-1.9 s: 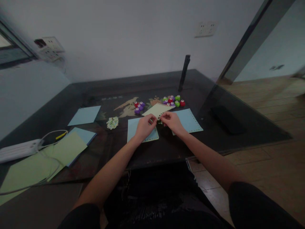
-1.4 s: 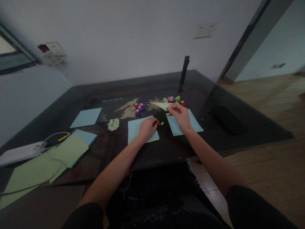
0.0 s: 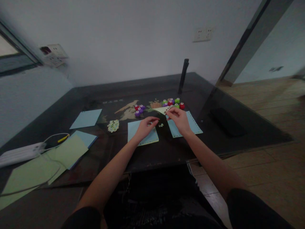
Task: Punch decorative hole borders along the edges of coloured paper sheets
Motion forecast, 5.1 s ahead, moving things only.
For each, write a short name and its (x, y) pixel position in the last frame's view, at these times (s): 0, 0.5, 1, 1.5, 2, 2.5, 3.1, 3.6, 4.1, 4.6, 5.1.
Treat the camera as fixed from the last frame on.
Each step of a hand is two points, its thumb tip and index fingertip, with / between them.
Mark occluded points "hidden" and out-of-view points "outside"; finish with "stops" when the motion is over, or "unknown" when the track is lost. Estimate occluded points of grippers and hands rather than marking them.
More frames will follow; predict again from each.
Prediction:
light green punched paper sheet: (164, 111) (144, 108) (148, 110) (155, 110) (161, 108) (184, 108) (188, 122) (188, 123) (187, 123) (178, 125) (178, 125)
left hand: (157, 121)/(159, 120) (145, 113)/(145, 110) (147, 115)/(145, 110) (147, 116)/(148, 117) (147, 116)/(148, 115) (162, 115)/(161, 113) (170, 124)/(170, 120) (170, 126)/(170, 122) (171, 125)/(171, 123) (134, 120)/(136, 120) (136, 129)/(134, 121)
right hand: (166, 113)/(168, 115) (157, 122)/(155, 121) (168, 112)/(170, 112) (170, 111)/(172, 111) (175, 110)/(174, 111) (190, 111)/(190, 109) (195, 119)/(193, 114) (196, 121)/(193, 117) (196, 121)/(194, 119) (183, 118)/(179, 117) (149, 123)/(148, 117)

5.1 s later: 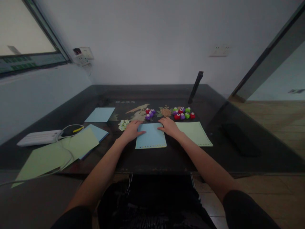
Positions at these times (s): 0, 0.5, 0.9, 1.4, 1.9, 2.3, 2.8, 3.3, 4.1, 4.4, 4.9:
light blue punched paper sheet: (151, 135) (151, 135) (149, 135) (156, 125) (155, 120) (156, 120) (160, 115) (176, 111) (180, 110) (186, 110) (190, 113)
small purple craft punch: (148, 118) (148, 118) (148, 118) (148, 118) (148, 118) (148, 118) (148, 118) (148, 118) (148, 116) (157, 118) (166, 125)
left hand: (145, 131)/(143, 123) (145, 132)/(144, 124) (145, 132)/(143, 124) (145, 125)/(144, 128) (144, 122)/(143, 125) (144, 122)/(143, 125) (141, 118)/(143, 121) (144, 119)/(145, 117) (150, 121)/(150, 117) (163, 121)/(161, 118) (164, 124)/(167, 122)
right hand: (158, 128)/(158, 121) (159, 127)/(158, 123) (160, 128)/(164, 129) (166, 119)/(167, 120) (163, 127)/(162, 126) (162, 127)/(162, 125) (165, 123)/(165, 121) (177, 120)/(177, 118) (179, 121)/(179, 118) (185, 122)/(184, 121) (188, 124)/(188, 122)

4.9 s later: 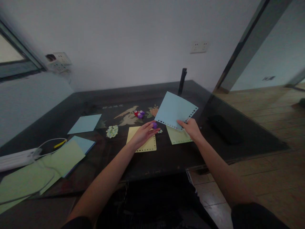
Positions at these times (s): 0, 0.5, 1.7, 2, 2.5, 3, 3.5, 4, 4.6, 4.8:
light blue punched paper sheet: (175, 111) (174, 111) (173, 111) (172, 113) stops

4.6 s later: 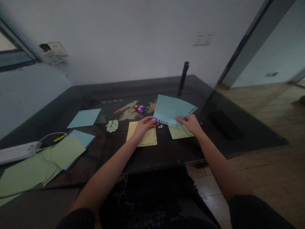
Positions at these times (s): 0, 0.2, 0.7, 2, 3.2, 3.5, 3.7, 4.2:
light blue punched paper sheet: (173, 111) (173, 111) (173, 111) (173, 111) (185, 120) stops
small purple craft punch: (154, 120) (154, 120) (154, 120) (155, 120) (163, 125) stops
left hand: (156, 120)/(156, 118) (156, 120)/(156, 119) (156, 120)/(156, 119) (155, 120)/(156, 118) (167, 126)/(166, 125) (167, 127)/(166, 125) (167, 126)/(166, 125) (165, 125)/(165, 124)
right hand: (177, 119)/(175, 116) (177, 119)/(175, 117) (176, 119)/(175, 116) (176, 119)/(175, 116) (186, 130)/(186, 132) stops

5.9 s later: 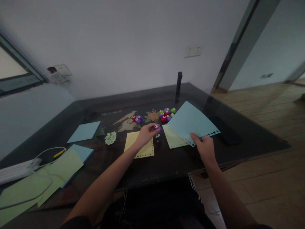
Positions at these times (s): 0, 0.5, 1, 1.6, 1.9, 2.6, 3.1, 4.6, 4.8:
light blue punched paper sheet: (192, 123) (193, 123) (193, 123) (192, 124) (191, 124) (180, 129) (176, 125) (179, 134) (178, 134)
small purple craft punch: (157, 127) (159, 118) stops
left hand: (160, 130)/(160, 126) (160, 120)/(160, 118) (158, 119)/(159, 116) (159, 142)/(158, 132) (159, 138)/(159, 130) (164, 126)/(163, 129) (164, 129)/(160, 126) (168, 135)/(168, 131) (166, 130)/(166, 125)
right hand: (191, 134)/(191, 137) (192, 134)/(191, 137) (191, 134)/(190, 136) (191, 134)/(191, 135) (190, 134)/(190, 136) (184, 138)/(184, 137) (190, 130)/(194, 122) (191, 134)/(191, 132) (193, 132)/(192, 130)

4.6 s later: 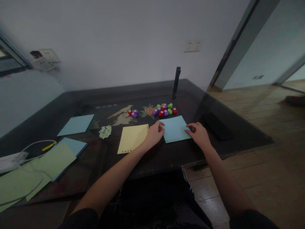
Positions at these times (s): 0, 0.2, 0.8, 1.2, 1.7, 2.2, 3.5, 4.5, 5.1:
light blue punched paper sheet: (175, 129) (175, 129) (174, 129) (169, 131) stops
yellow punched paper sheet: (133, 138) (133, 138) (133, 138) (133, 138) (133, 138) (136, 138) (135, 123) (136, 120) (136, 120)
left hand: (164, 130)/(164, 126) (162, 125)/(163, 120) (164, 125)/(163, 120) (132, 124)/(135, 122) (132, 135)/(130, 126) (132, 135)/(130, 126) (127, 122)/(127, 127) (131, 125)/(129, 132) (131, 126)/(129, 133)
right hand: (186, 129)/(187, 127) (188, 128)/(188, 125) (189, 129)/(187, 127) (175, 123)/(174, 122) (145, 130)/(146, 124) (146, 127)/(147, 125) (146, 121)/(147, 121) (148, 115)/(149, 116) (148, 115)/(150, 116)

